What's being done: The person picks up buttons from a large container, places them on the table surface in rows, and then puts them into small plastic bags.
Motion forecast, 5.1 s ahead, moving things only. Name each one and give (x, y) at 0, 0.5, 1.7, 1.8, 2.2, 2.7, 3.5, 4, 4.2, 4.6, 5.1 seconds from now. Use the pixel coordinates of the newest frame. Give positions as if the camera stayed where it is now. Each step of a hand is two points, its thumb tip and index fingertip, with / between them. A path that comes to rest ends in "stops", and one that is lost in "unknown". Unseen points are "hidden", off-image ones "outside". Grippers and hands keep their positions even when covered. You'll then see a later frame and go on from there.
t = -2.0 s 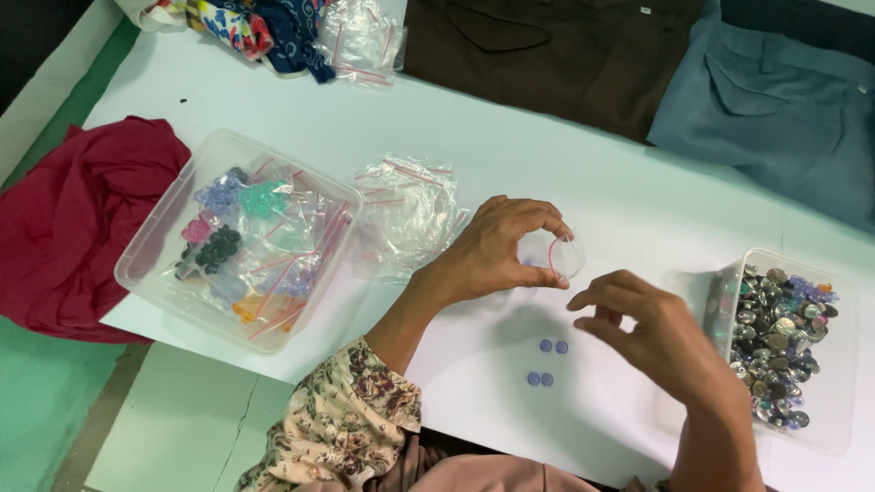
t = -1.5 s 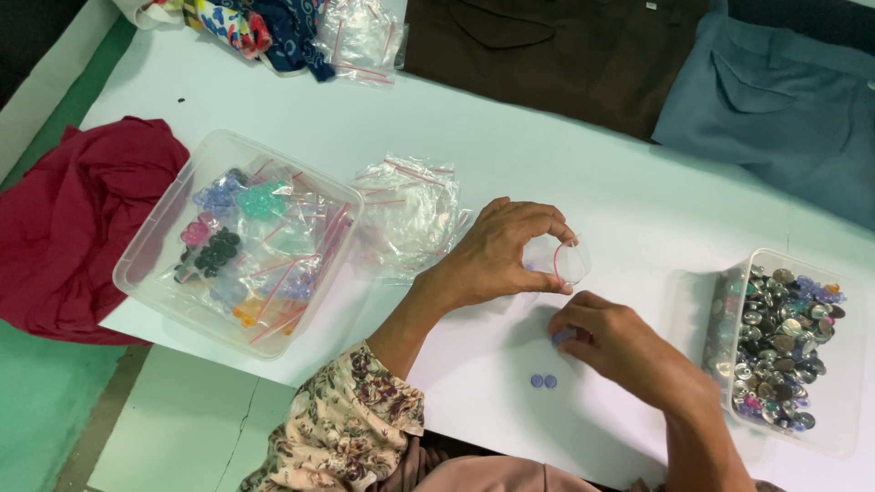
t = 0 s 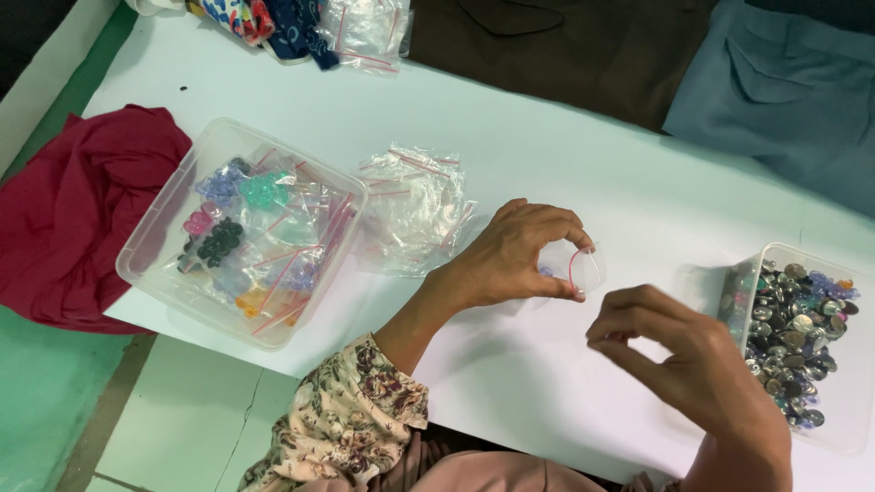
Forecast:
small clear zip bag: (573, 267) (582, 265) (603, 237) (607, 234) (608, 240) (599, 248) (604, 261) (525, 267) (389, 241) (194, 188) hidden
left hand: (580, 301)/(584, 255) (589, 293)/(609, 250) (585, 274)/(597, 239) (581, 273)/(592, 241) (595, 257)/(585, 255) (598, 245)/(590, 246) (601, 245)/(597, 243) (523, 251)/(518, 251) (361, 210)/(365, 205) (215, 220)/(203, 212) (302, 247)/(306, 229)
right hand: (597, 344)/(591, 343) (626, 272)/(626, 246) (604, 239)/(607, 232) (583, 245)/(587, 234) (597, 244)/(597, 246) (620, 242)/(617, 239) (631, 245)/(622, 251) (584, 232)/(577, 238) (438, 177)/(443, 202) (244, 185)/(226, 182) (360, 247)/(344, 232)

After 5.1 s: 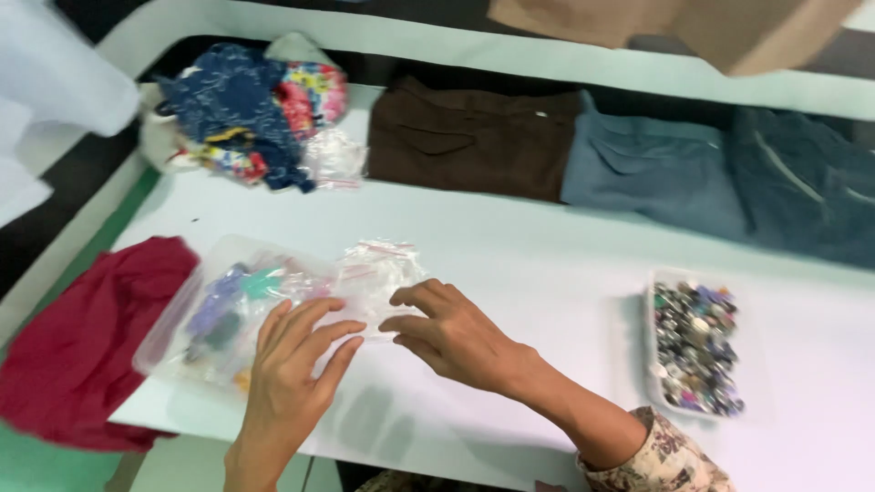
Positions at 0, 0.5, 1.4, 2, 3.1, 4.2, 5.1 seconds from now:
left hand: (355, 342)/(358, 326) (668, 413)/(688, 378) (685, 429)/(703, 381) (682, 379)/(676, 368) (680, 415)/(684, 401) (696, 379)/(725, 348) (664, 343)/(686, 337)
right hand: (396, 337)/(383, 326) (733, 421)/(734, 366) (745, 446)/(730, 391) (756, 403)/(712, 371) (793, 416)/(749, 378) (723, 393)/(713, 359) (719, 373)/(712, 357)

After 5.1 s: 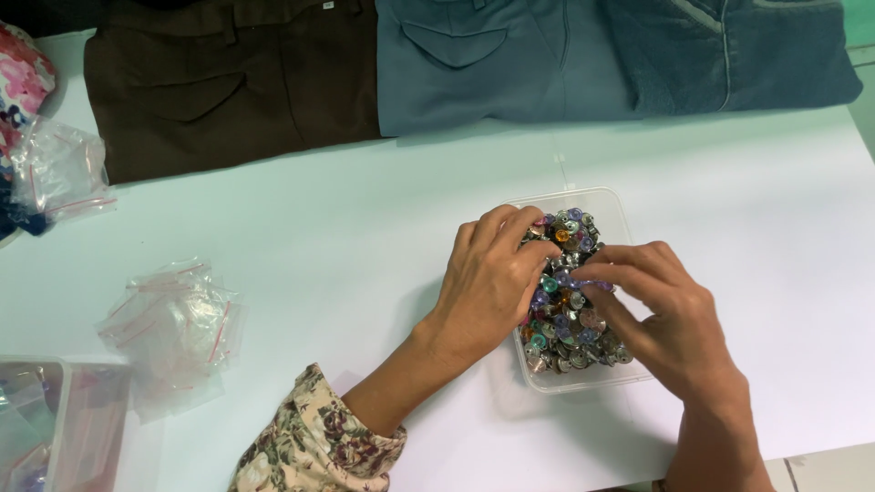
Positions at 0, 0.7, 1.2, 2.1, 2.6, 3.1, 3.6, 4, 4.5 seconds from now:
round black button: hidden hidden (514, 287) (410, 290) stops
round black button: hidden hidden hidden hidden hidden hidden hidden (531, 270) (408, 325)
round black button: hidden hidden hidden hidden hidden hidden (601, 262) (555, 274) (425, 321)
left hand: (532, 264)/(553, 252) (531, 271)/(537, 270) (500, 281)/(498, 276) (394, 276)/(396, 262) (555, 233)/(559, 235) (564, 220)/(557, 228) (573, 219)/(571, 226) (534, 272)/(529, 256) (414, 326)/(411, 315)
right hand: (586, 292)/(576, 276) (553, 303)/(548, 288) (525, 302)/(520, 283) (417, 284)/(408, 272) (592, 238)/(585, 229) (588, 244)/(586, 240) (609, 271)/(607, 261) (572, 282)/(564, 265) (440, 322)/(435, 310)

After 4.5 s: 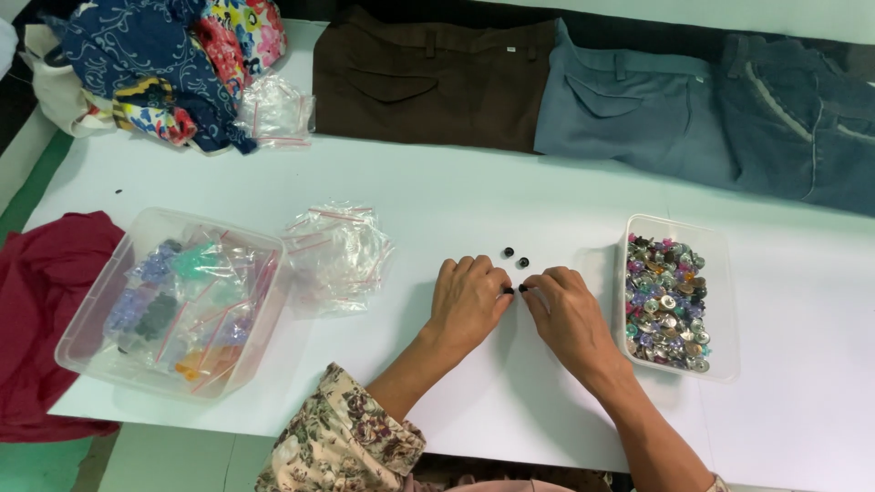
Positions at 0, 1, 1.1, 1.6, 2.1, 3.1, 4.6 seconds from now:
round black button: hidden hidden hidden hidden hidden (545, 316) (522, 308)
left hand: (503, 296)/(503, 287) (508, 277)/(511, 262) (507, 270)/(510, 254) (638, 274)/(651, 262) (688, 294)/(683, 285) (521, 317)/(515, 309) (664, 290)/(670, 290)
right hand: (530, 297)/(527, 286) (527, 276)/(524, 262) (529, 271)/(525, 254) (700, 276)/(701, 263) (705, 300)/(704, 284) (551, 325)/(550, 310) (721, 282)/(717, 277)

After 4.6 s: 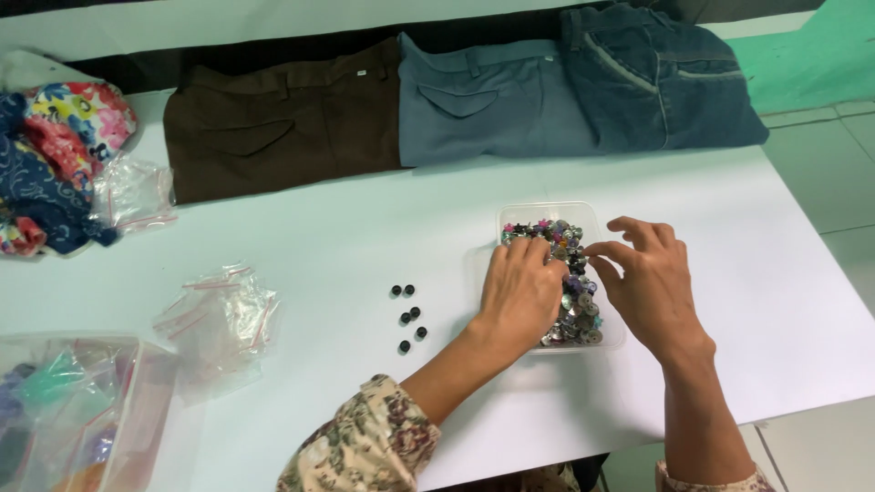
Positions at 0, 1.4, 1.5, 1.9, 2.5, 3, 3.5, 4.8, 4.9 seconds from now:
round black button: hidden hidden hidden (475, 308) (512, 334) (433, 380) (435, 375) hidden hidden
left hand: (553, 280)/(558, 279) (576, 267)/(570, 253) (573, 273)/(567, 258) (465, 319)/(456, 312) (499, 344)/(488, 331) (417, 389)/(408, 382) (421, 388)/(415, 369) (568, 293)/(572, 293) (567, 291)/(572, 292)
right hand: (598, 260)/(593, 256) (593, 260)/(590, 244) (590, 262)/(587, 253) (516, 305)/(507, 296) (532, 302)/(525, 290) (447, 380)/(445, 363) (439, 382)/(436, 363) (623, 286)/(587, 273) (630, 282)/(599, 274)

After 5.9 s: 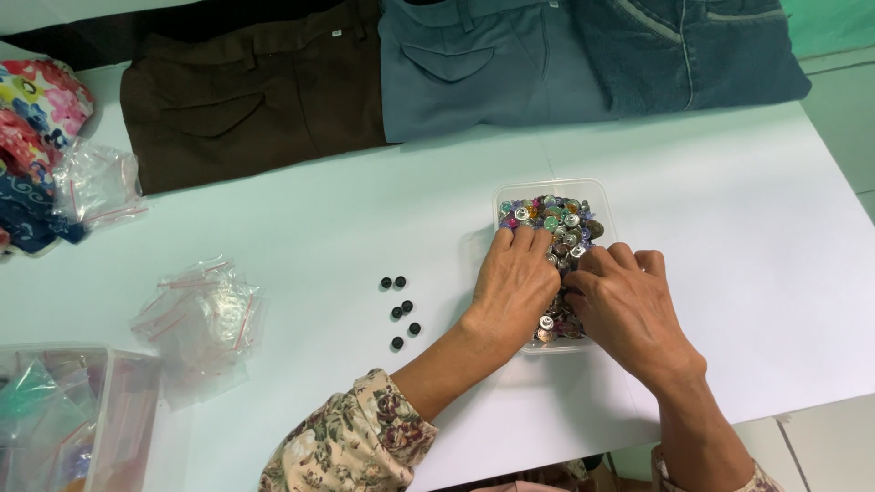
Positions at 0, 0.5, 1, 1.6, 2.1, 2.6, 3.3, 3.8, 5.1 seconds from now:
round black button: hidden hidden (567, 269) (418, 233) (414, 240) (410, 248) stops
small clear zip bag: hidden hidden hidden hidden hidden (242, 341) (292, 322) (347, 270) (360, 295)
left hand: (534, 281)/(532, 278) (525, 276)/(529, 276) (513, 272)/(515, 272) (401, 241)/(399, 233) (347, 264)/(344, 247) (237, 364)/(225, 351) (227, 294)/(322, 301) (350, 278)/(350, 278) (356, 296)/(345, 293)
right hand: (579, 304)/(581, 295) (583, 299)/(582, 289) (571, 286)/(565, 264) (427, 241)/(420, 228) (363, 258)/(355, 245) (252, 318)/(250, 319) (320, 322)/(306, 333) (388, 280)/(370, 271) (370, 311)/(377, 302)

